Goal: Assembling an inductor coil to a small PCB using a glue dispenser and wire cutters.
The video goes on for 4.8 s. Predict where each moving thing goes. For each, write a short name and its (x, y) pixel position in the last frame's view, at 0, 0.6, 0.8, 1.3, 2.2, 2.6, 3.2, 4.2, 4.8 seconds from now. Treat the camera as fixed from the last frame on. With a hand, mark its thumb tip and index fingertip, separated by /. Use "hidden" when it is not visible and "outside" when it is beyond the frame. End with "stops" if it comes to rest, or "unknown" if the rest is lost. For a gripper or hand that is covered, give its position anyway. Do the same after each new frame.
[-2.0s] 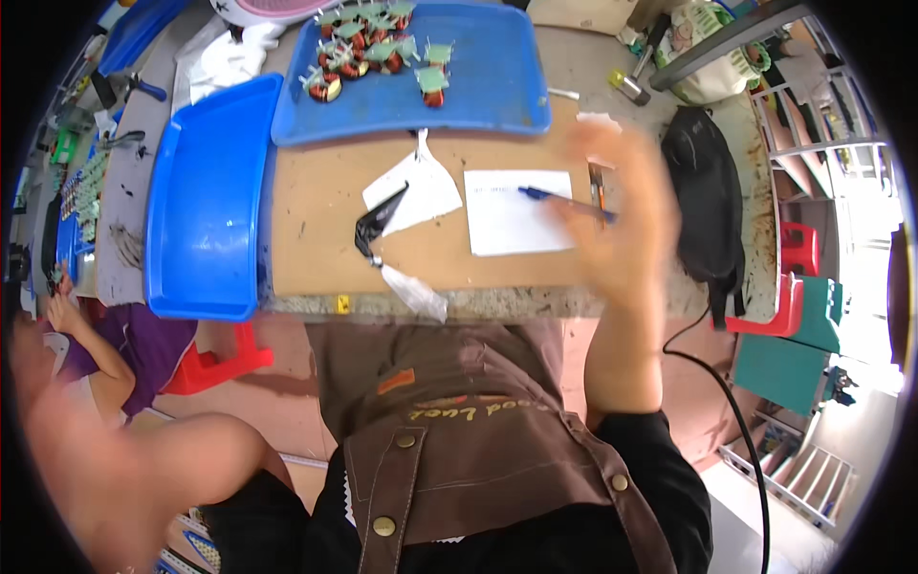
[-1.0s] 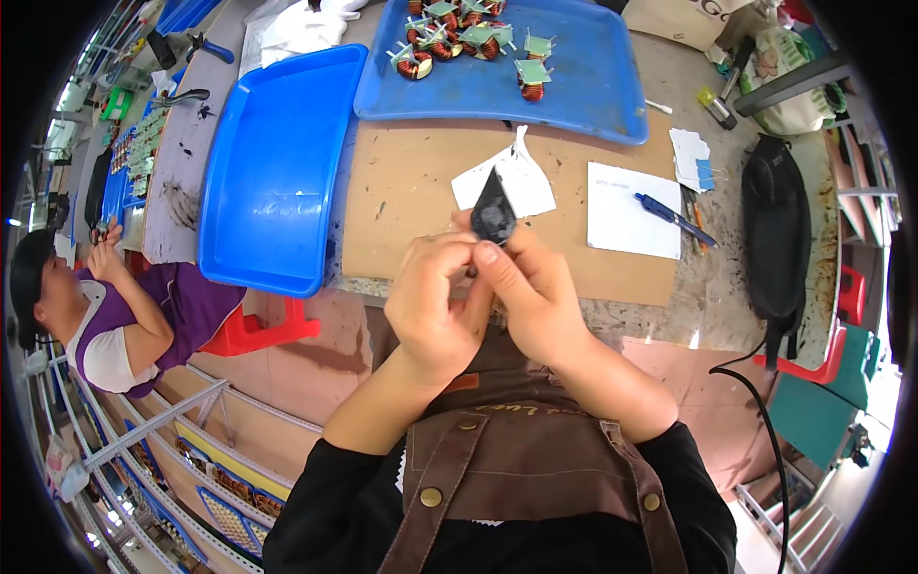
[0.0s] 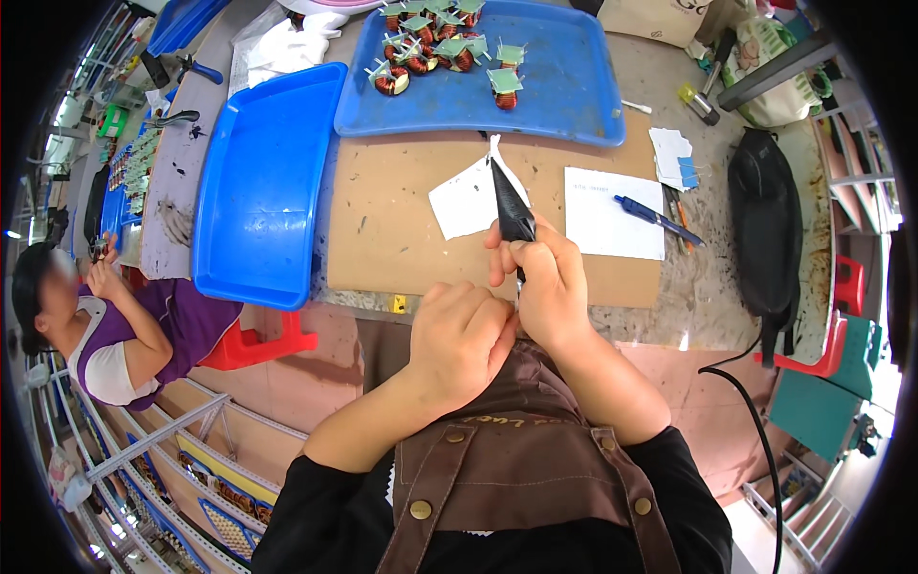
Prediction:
black cone-shaped glue bag: (514, 215) (512, 227) (527, 217) (684, 187) (638, 178) (621, 196) (718, 288) (545, 314) (536, 313)
copper inductor coil with green board: (505, 88) (505, 88) (505, 88) (505, 88) (511, 231) (506, 237) (507, 243) (504, 251) (499, 254)
left hand: (508, 319)/(502, 323) (525, 267)/(525, 236) (532, 259)/(540, 234) (503, 119)/(468, 102) (485, 250)/(502, 198) (494, 258)/(500, 205) (456, 235)/(509, 220) (461, 245)/(506, 219) (458, 247)/(500, 216)
right hand: (523, 248)/(499, 254) (536, 266)/(527, 251) (547, 270)/(546, 272) (702, 230)/(662, 227) (551, 257)/(604, 206) (537, 270)/(594, 223) (742, 380)/(697, 288) (525, 361)/(589, 356) (515, 372)/(580, 365)

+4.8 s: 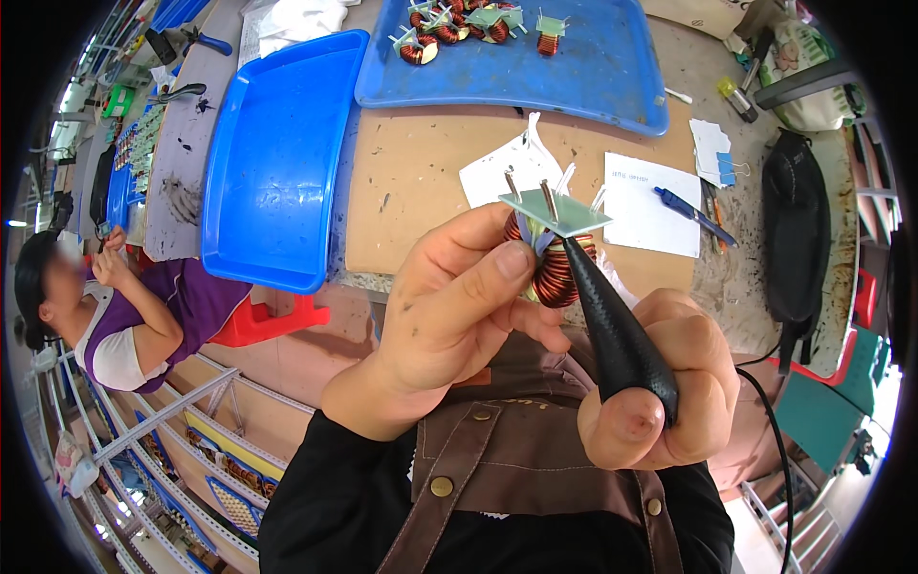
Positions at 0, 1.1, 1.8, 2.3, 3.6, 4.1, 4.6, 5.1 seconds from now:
copper inductor coil with green board: (552, 251) (551, 252) (549, 257) (542, 260) (539, 262) (541, 266) (534, 264) (534, 264)
left hand: (511, 243)/(557, 209) (507, 246)/(554, 209) (503, 250)/(551, 207) (488, 257)/(525, 202) (467, 256)/(549, 222) (479, 254)/(552, 224) (474, 250)/(551, 226) (466, 252)/(551, 224)
right hand: (572, 391)/(636, 383) (581, 381)/(642, 383) (641, 393)/(663, 384) (645, 389)/(661, 379) (646, 388)/(662, 385) (645, 379)/(666, 381) stops

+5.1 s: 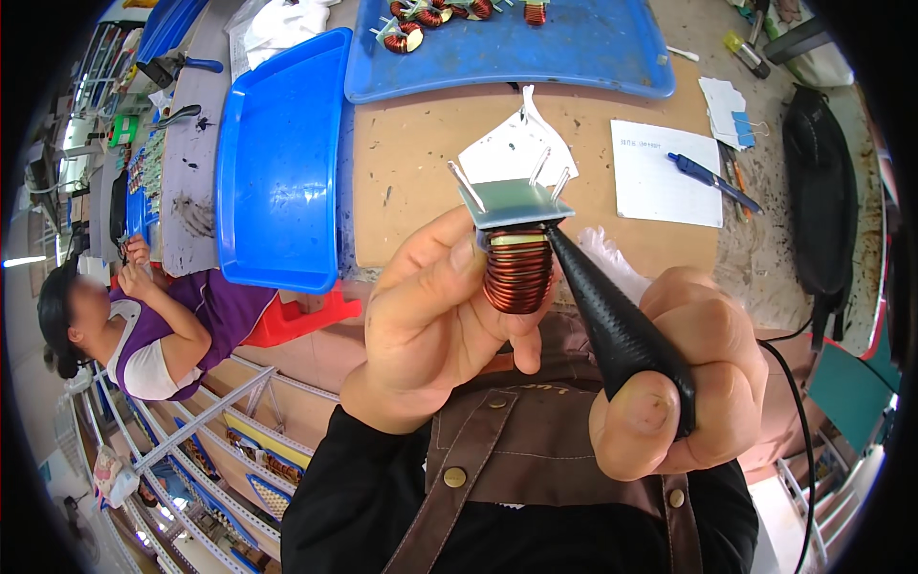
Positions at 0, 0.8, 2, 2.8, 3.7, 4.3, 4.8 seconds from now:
black cone-shaped glue bag: (627, 333) (715, 284) (703, 206) (667, 205) (664, 216) (553, 161) (477, 154)
copper inductor coil with green board: (516, 253) (506, 242) (526, 236) (525, 244) (524, 244) (514, 229) (427, 202)
left hand: (445, 245)/(541, 204) (436, 237)/(526, 192) (475, 279)/(539, 195) (511, 321)/(537, 192) (513, 323)/(515, 182) (448, 302)/(561, 167) (361, 258)/(462, 153)
right hand: (642, 385)/(674, 380) (771, 316)/(688, 298) (593, 245)/(684, 181) (569, 243)/(636, 208) (576, 243)/(629, 206) (550, 254)/(573, 217) (749, 173)/(760, 180)

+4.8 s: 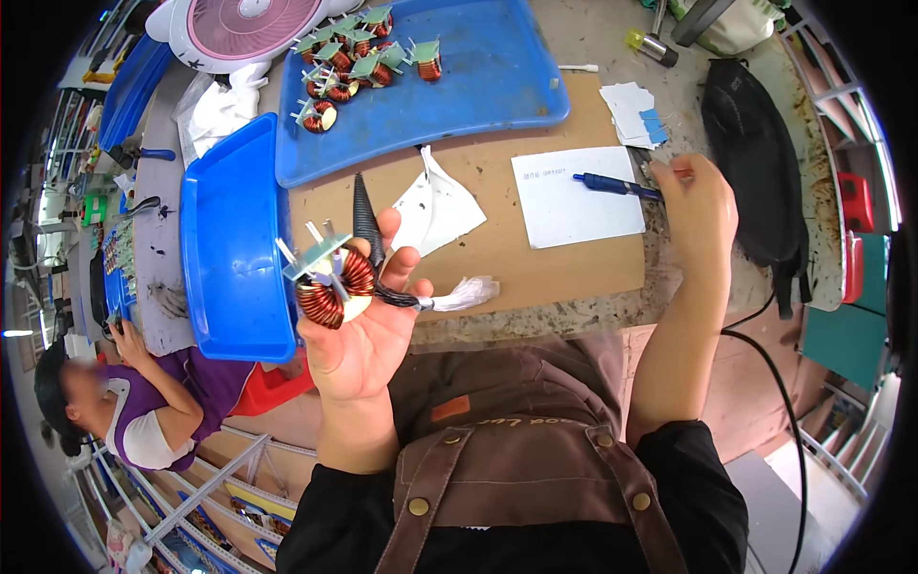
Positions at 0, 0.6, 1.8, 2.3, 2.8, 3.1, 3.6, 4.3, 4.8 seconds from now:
black cone-shaped glue bag: (367, 232) (393, 211) (405, 228) (405, 226) (401, 230) (397, 226) (384, 229) (386, 227) (392, 226)
copper inductor coil with green board: (333, 281) (389, 271) (426, 307) (427, 306) (422, 311) (402, 304) (401, 314) (406, 310) (407, 308)
orange-handled snips: (654, 175) (710, 156) (542, 316) (547, 303) (528, 311) (524, 270) (466, 306) (459, 298) (460, 297)
left hand: (288, 335)/(359, 232) (336, 323)/(416, 222) (420, 373)/(436, 239) (417, 372)/(433, 237) (414, 372)/(427, 243) (362, 370)/(422, 236) (380, 381)/(418, 237) (400, 375)/(415, 236) unknown
right hand: (667, 168)/(680, 171) (687, 153)/(700, 142) (479, 279)/(479, 265) (479, 285)/(488, 271) (473, 287)/(482, 279) (505, 273)/(505, 217) (461, 317)/(488, 281) (456, 313)/(481, 279) (462, 311)/(483, 288)

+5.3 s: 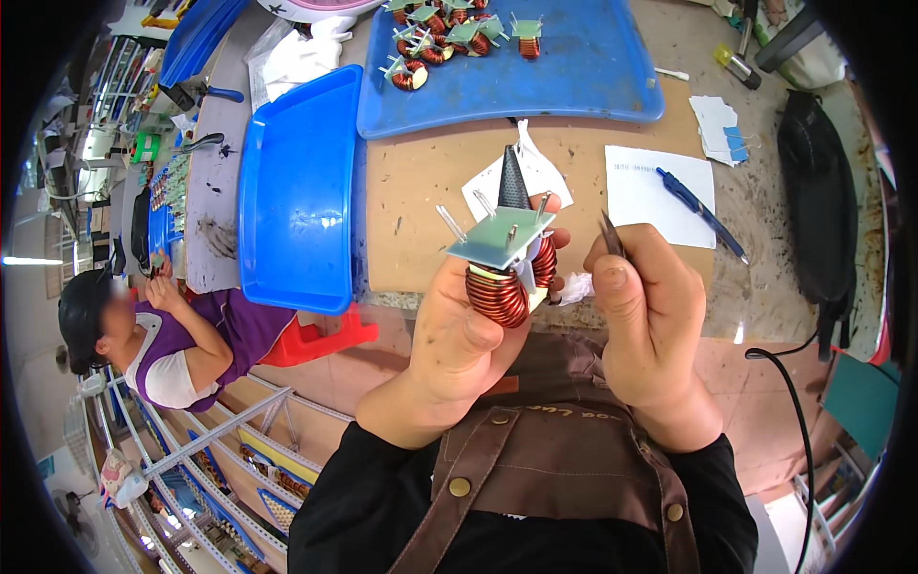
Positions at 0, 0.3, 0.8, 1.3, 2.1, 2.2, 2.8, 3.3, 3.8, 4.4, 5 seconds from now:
black cone-shaped glue bag: (512, 184) (508, 187) (500, 191) (506, 192) (477, 170) (494, 168) (731, 292) (629, 346) (614, 344) (607, 344) (607, 345)
copper inductor coil with green board: (509, 268) (510, 272) (508, 274) (511, 276) (457, 239) (478, 239) (525, 259) (533, 272) stops
orange-handled snips: (614, 241) (583, 270) (578, 264) (589, 265) (710, 176) stops
left hand: (484, 332)/(527, 204) (497, 341)/(525, 205) (505, 356)/(508, 202) (505, 356)/(513, 204) (403, 284)/(487, 185) (420, 285)/(508, 188) (478, 304)/(539, 223) (504, 317)/(544, 233) (503, 320)/(545, 231) (503, 324)/(548, 232) (493, 316)/(542, 230)
right hand: (583, 267)/(594, 260) (560, 292)/(578, 292) (550, 290)/(572, 295) (566, 280)/(574, 285) (622, 232)/(643, 207) (554, 282)/(573, 251) (759, 339)/(723, 289) (585, 385)/(636, 367) (614, 392)/(650, 371) (609, 384)/(648, 378) (612, 372)/(651, 376)

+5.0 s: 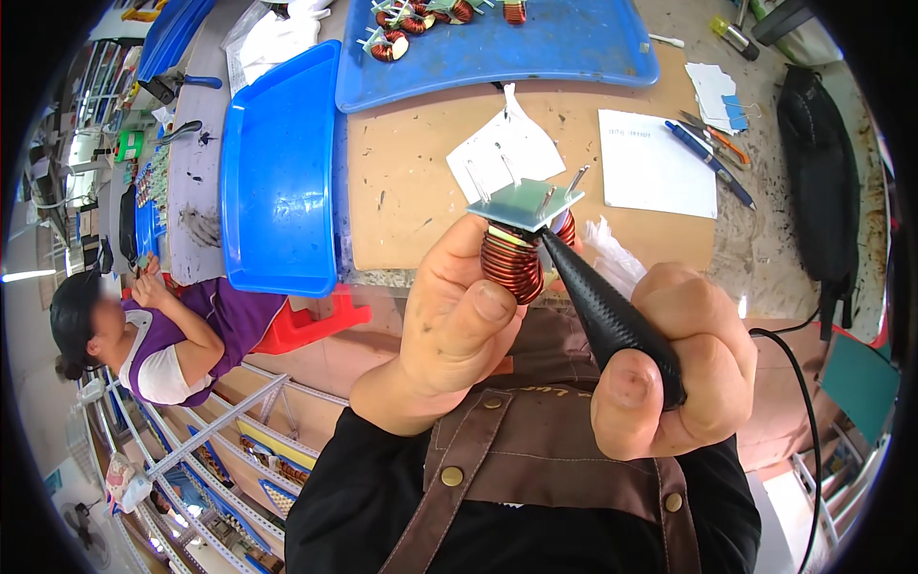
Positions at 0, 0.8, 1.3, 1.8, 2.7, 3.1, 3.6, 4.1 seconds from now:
black cone-shaped glue bag: (611, 321) (612, 323) (618, 315) (605, 325) (624, 310) (618, 311) (628, 300) (615, 303)
left hand: (481, 291)/(533, 196) (482, 293)/(534, 203) (483, 291)/(537, 210) (479, 294)/(533, 209) (459, 289)/(531, 204) (448, 288)/(527, 199) (440, 287)/(534, 208) (423, 281)/(542, 210)
right hand: (619, 353)/(660, 356) (624, 354)/(668, 362) (634, 343)/(675, 358) (630, 345)/(671, 365) (636, 331)/(674, 359) (636, 330)/(675, 360) (642, 321)/(679, 351) (628, 320)/(667, 350)

